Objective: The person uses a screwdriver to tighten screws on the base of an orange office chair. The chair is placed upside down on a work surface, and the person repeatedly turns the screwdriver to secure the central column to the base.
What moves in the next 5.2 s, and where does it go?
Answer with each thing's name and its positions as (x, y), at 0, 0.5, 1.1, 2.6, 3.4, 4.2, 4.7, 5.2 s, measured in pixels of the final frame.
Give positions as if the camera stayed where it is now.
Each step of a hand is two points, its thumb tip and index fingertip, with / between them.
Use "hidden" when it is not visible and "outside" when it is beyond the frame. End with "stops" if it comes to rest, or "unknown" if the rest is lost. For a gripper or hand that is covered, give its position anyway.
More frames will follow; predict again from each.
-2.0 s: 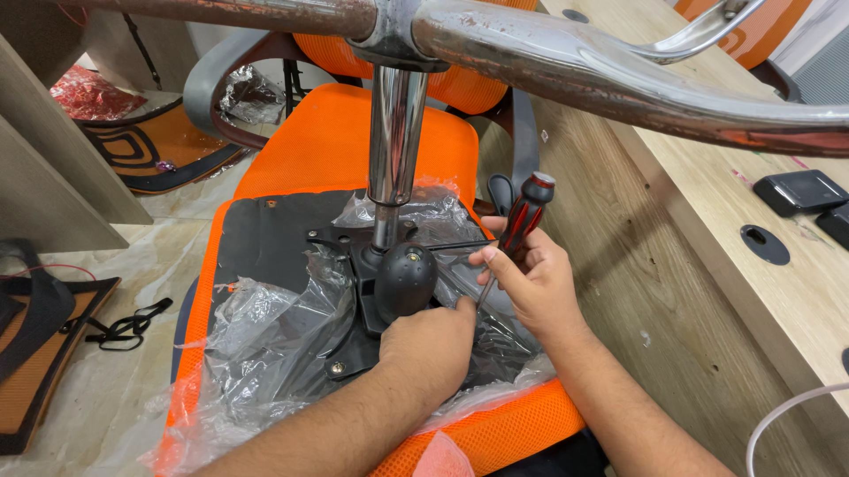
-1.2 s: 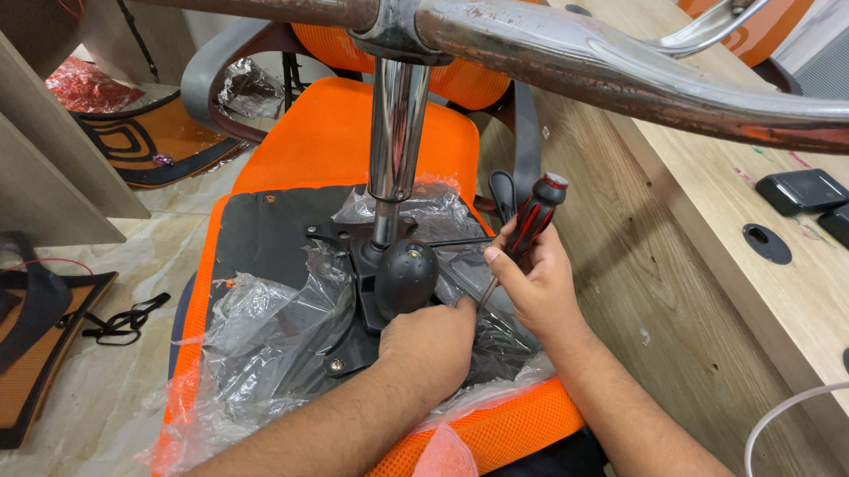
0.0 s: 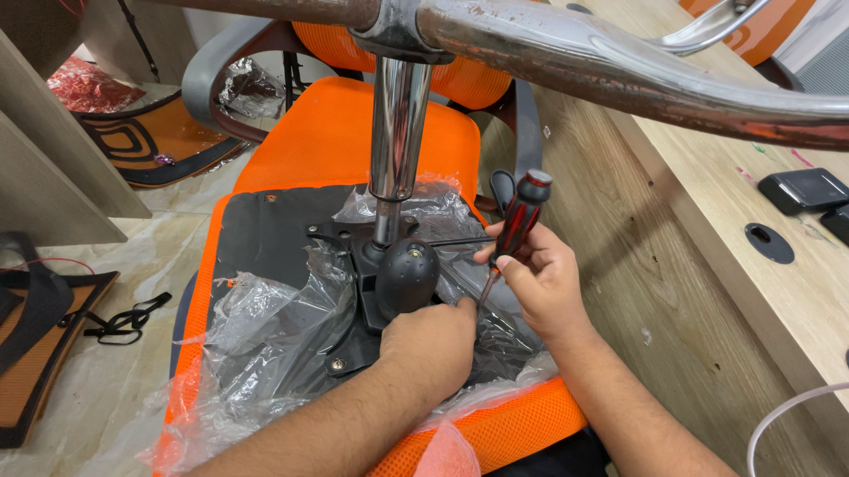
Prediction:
red and black screwdriver: (511, 233) (517, 234) (523, 239) (519, 238) (523, 237) (511, 232) (531, 241) (512, 235)
right hand: (498, 259)/(495, 231) (509, 266)/(499, 222) (510, 260)/(495, 233) (483, 256)/(499, 245) (506, 247)/(499, 239) (509, 247)/(496, 234) (495, 242)/(499, 253) (485, 254)/(492, 239)

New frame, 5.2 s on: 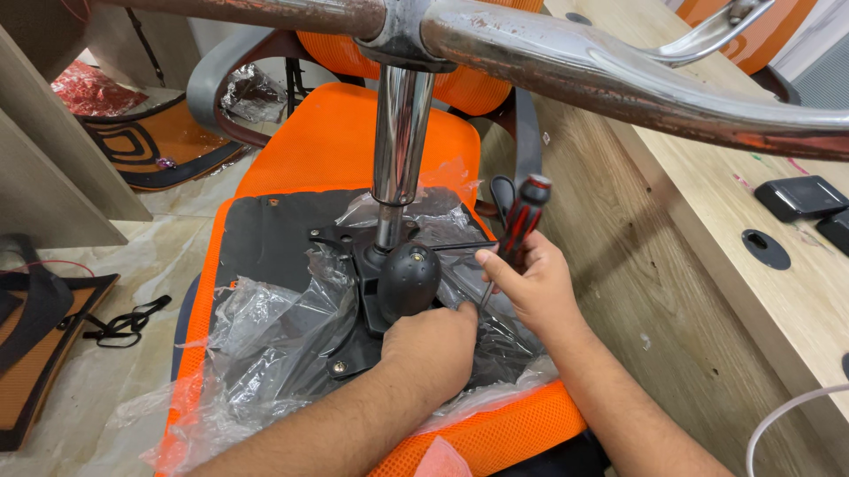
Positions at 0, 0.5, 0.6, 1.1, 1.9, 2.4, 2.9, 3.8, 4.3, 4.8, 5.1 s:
red and black screwdriver: (512, 238) (517, 238) (524, 246) (512, 239) (526, 246) (525, 244) (530, 251) (517, 242) stops
right hand: (485, 257)/(492, 242) (496, 249)/(497, 249) (495, 249)/(506, 250) (502, 253)/(496, 242) (505, 248)/(503, 247) (496, 249)/(510, 246) (489, 253)/(511, 243) (504, 248)/(498, 246) (516, 252)/(504, 242) (509, 250)/(497, 250) (512, 253)/(499, 242)

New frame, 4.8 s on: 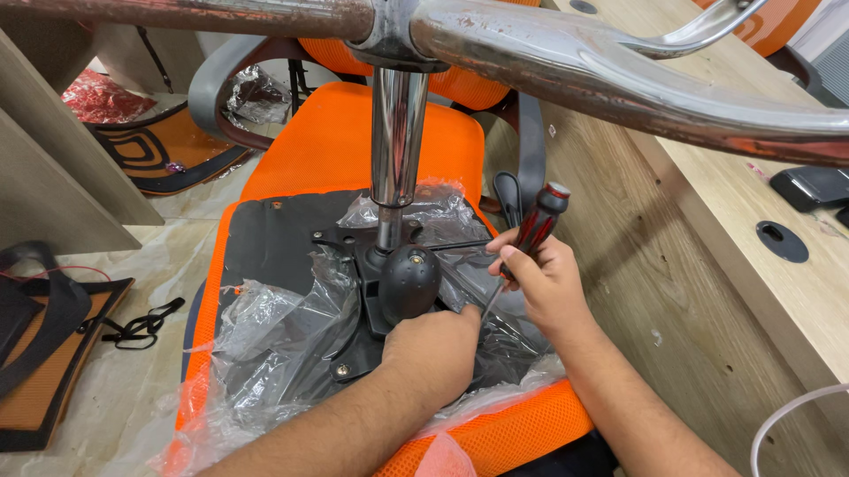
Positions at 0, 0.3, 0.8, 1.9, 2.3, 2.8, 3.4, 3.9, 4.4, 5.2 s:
red and black screwdriver: (524, 246) (520, 242) (527, 246) (516, 239) (513, 238) (515, 237) (511, 235) (511, 235) (509, 233) (521, 240)
right hand: (509, 249)/(496, 249) (512, 252)/(498, 241) (504, 249)/(507, 249) (518, 257)/(509, 226) (529, 255)/(503, 222) (538, 234)/(512, 217) (511, 236)/(504, 217) (518, 227)/(502, 206) (528, 218)/(514, 215) (555, 211)/(517, 225)

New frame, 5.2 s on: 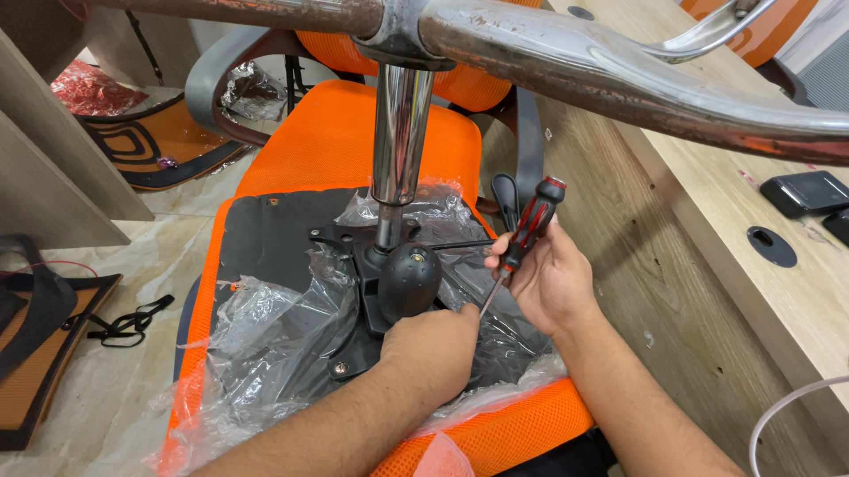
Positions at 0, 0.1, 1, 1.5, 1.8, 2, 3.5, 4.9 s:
red and black screwdriver: (521, 240) (520, 238) (509, 233) (506, 232) (505, 229) (503, 229) (506, 229) (485, 227)
left hand: (451, 353)/(457, 330) (451, 352)/(457, 329) (466, 346)/(459, 330) (468, 347)/(458, 331) (467, 345)/(458, 331) (466, 346)/(457, 332) (455, 348)/(457, 330) (463, 347)/(456, 331)
right hand: (556, 211)/(518, 224) (567, 212)/(518, 224) (527, 219)/(510, 220) (520, 222)/(506, 223) (533, 222)/(496, 226) (502, 232)/(491, 222) (528, 219)/(499, 212) (502, 225)/(484, 218)

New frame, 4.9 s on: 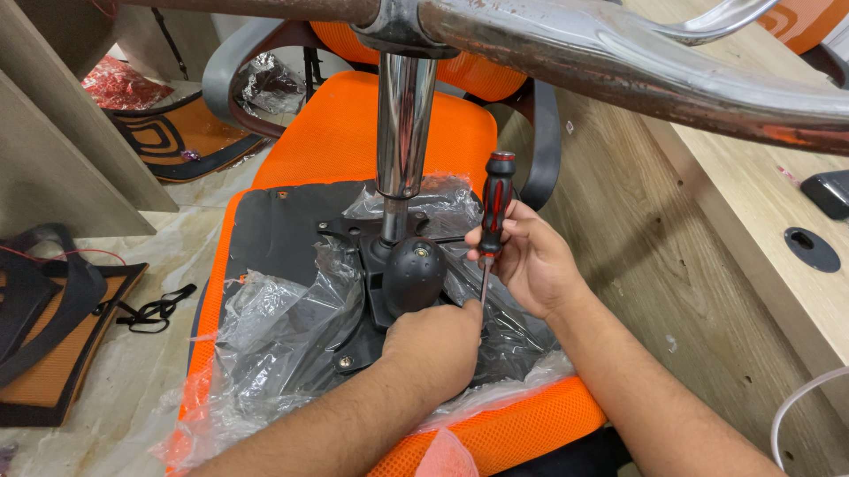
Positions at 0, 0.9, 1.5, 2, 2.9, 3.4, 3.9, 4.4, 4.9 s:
red and black screwdriver: (492, 223) (518, 229) (509, 223) (502, 219) (501, 219) (503, 221) (516, 227) stops
right hand: (510, 221)/(491, 213) (536, 214)/(511, 209) (520, 212)/(508, 203) (527, 206)/(494, 204) (527, 202)/(494, 209) (528, 203)/(488, 214) (550, 199)/(506, 217) (550, 200)/(506, 218) (513, 217)/(508, 214)

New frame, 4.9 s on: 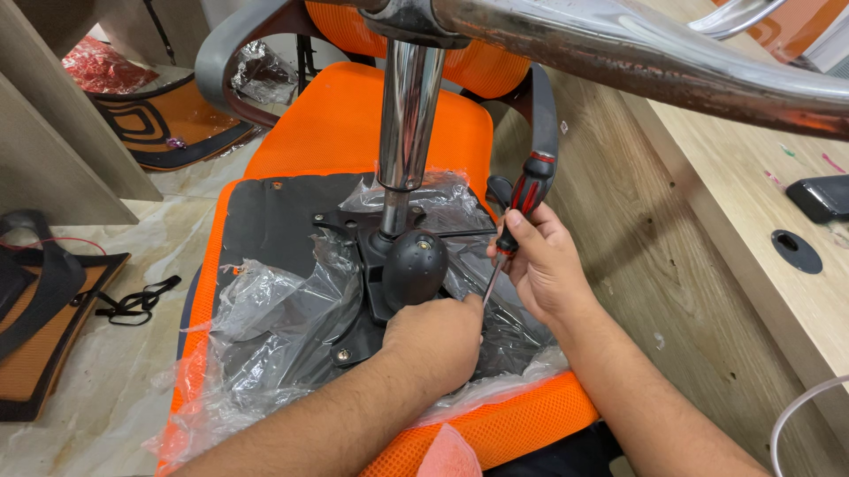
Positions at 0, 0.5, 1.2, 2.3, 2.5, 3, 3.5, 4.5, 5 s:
red and black screwdriver: (516, 221) (511, 217) (508, 218) (509, 215) (511, 216) (503, 216) (520, 223) (523, 229) (529, 232)
right hand: (516, 212)/(510, 209) (534, 208)/(503, 211) (513, 220)/(498, 208) (528, 210)/(498, 205) (538, 206)/(502, 207) (532, 199)/(496, 200) (512, 223)/(505, 188) (538, 227)/(528, 196) (595, 178)/(534, 197)

